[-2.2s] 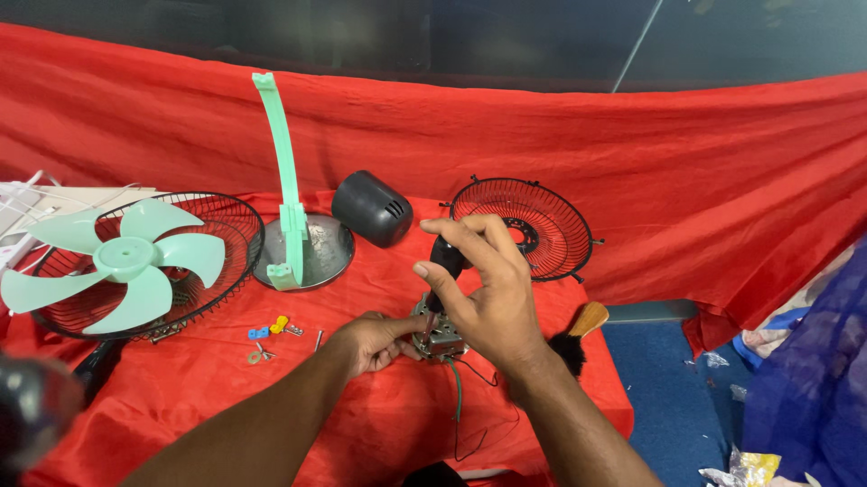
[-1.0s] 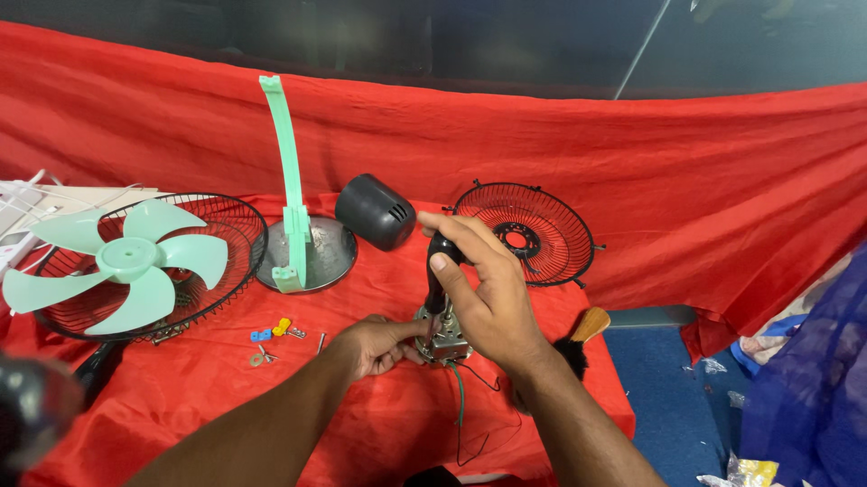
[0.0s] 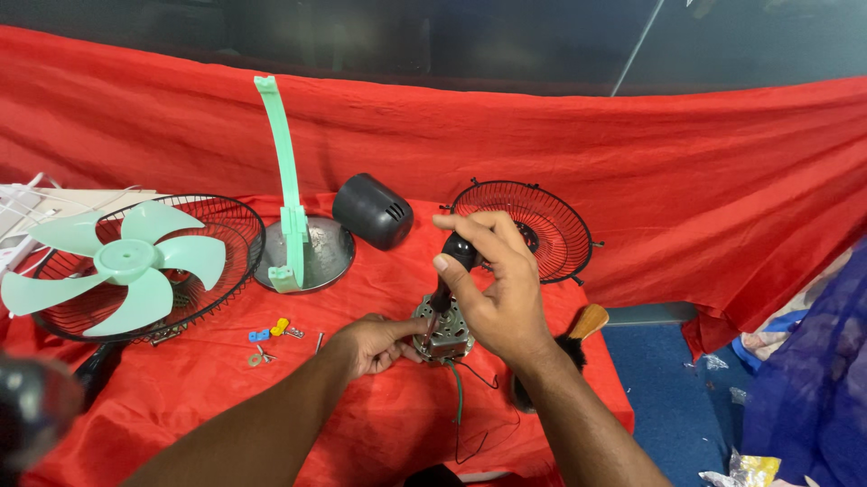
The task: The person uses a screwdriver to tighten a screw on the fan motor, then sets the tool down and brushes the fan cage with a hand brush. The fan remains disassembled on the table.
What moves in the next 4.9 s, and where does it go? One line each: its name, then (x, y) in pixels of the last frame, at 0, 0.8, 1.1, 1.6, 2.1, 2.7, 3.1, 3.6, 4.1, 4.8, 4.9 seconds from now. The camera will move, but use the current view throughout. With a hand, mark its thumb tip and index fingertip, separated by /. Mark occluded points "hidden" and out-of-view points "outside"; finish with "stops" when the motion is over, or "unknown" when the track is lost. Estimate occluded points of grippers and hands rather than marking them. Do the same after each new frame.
black-handled screwdriver: (447, 279) (442, 285) (437, 282) stops
right hand: (441, 262)/(440, 222) (429, 276)/(429, 238) (437, 265)/(426, 224) (411, 283)/(413, 237) (413, 282)/(408, 231) (429, 268)/(416, 226) (424, 267)/(420, 232) (403, 279)/(416, 245) (413, 270)/(410, 236) (419, 263)/(414, 234) (417, 263)/(418, 236)

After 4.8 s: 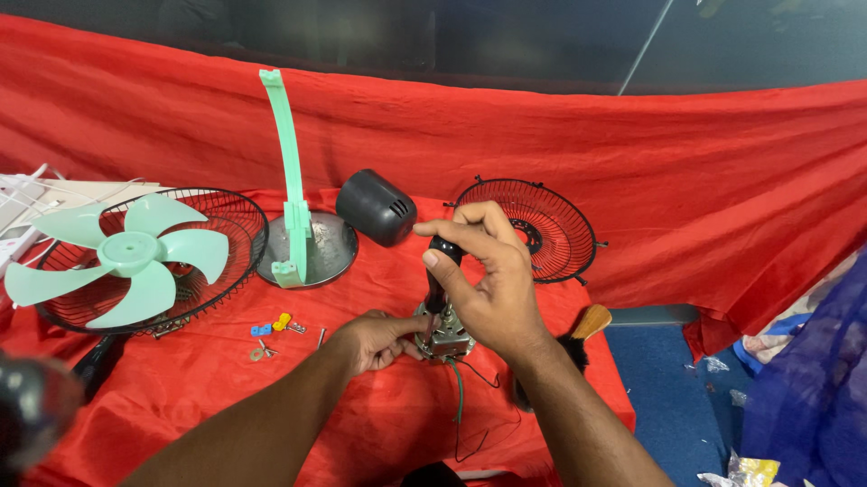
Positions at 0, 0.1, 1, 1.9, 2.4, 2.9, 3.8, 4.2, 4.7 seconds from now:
right hand: (426, 259)/(421, 230) (424, 259)/(425, 232) (422, 258)/(424, 223) (432, 264)/(423, 213) (422, 268)/(432, 229) (439, 259)/(431, 219) (435, 255)/(442, 232) (450, 250)/(438, 218) (441, 251)/(429, 215)

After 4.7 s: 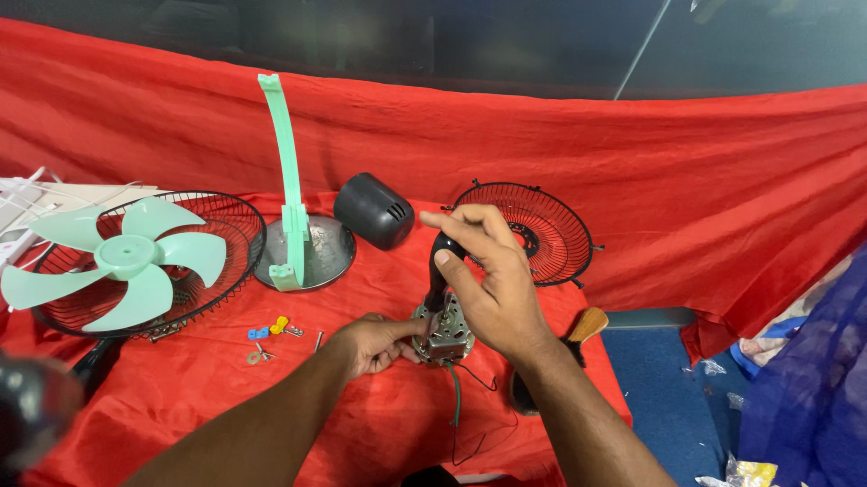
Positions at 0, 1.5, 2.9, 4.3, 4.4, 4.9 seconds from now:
right hand: (438, 254)/(427, 218) (418, 270)/(418, 237) (429, 269)/(427, 230) (429, 261)/(420, 235) (420, 266)/(423, 242) (433, 262)/(426, 210)

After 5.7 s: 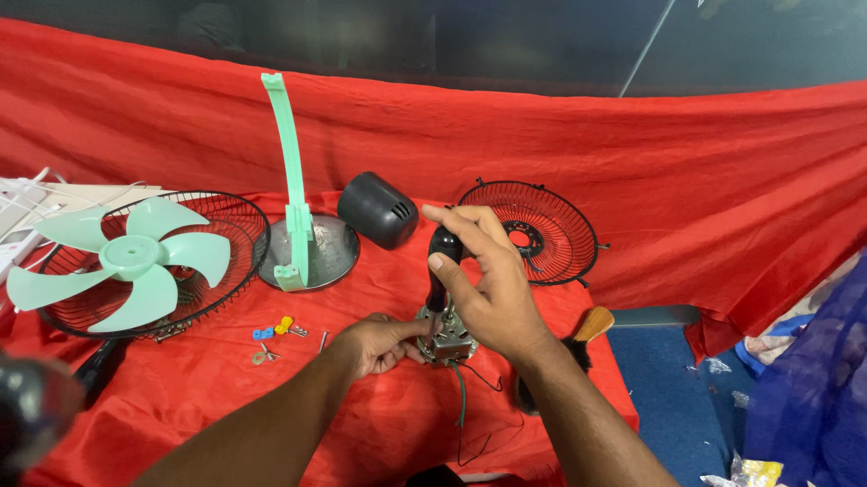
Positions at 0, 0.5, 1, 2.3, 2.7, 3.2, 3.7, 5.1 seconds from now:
right hand: (433, 261)/(427, 210) (435, 261)/(427, 217) (428, 259)/(435, 230) (429, 265)/(433, 228) (443, 258)/(434, 217) (428, 262)/(437, 235) (432, 263)/(435, 238) (438, 263)/(437, 219)

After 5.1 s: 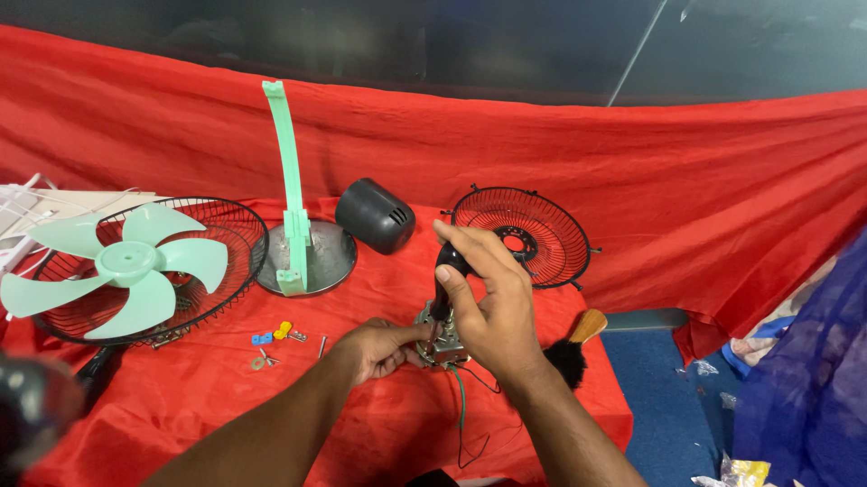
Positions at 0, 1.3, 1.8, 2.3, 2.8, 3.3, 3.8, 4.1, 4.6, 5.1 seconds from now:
right hand: (440, 269)/(438, 226) (440, 275)/(430, 227) (431, 273)/(436, 225) (429, 273)/(428, 229) (433, 274)/(425, 231) (434, 274)/(426, 234) (431, 278)/(437, 245) (444, 272)/(436, 234) (433, 278)/(439, 243) (435, 279)/(431, 235)

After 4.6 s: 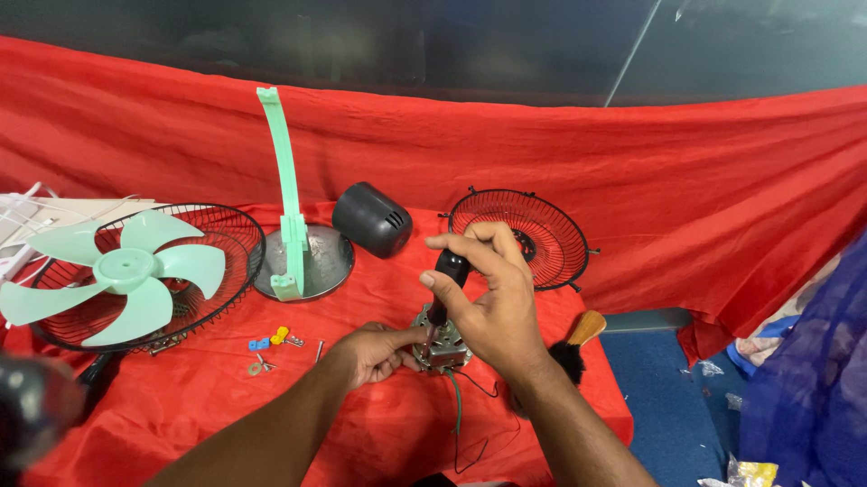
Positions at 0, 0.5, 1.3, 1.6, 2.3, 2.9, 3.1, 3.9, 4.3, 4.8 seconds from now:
right hand: (428, 279)/(433, 244) (429, 280)/(425, 236) (432, 284)/(425, 242) (419, 289)/(427, 249) (422, 281)/(427, 246) (414, 284)/(412, 249) (417, 276)/(421, 246) (425, 265)/(429, 233) stops

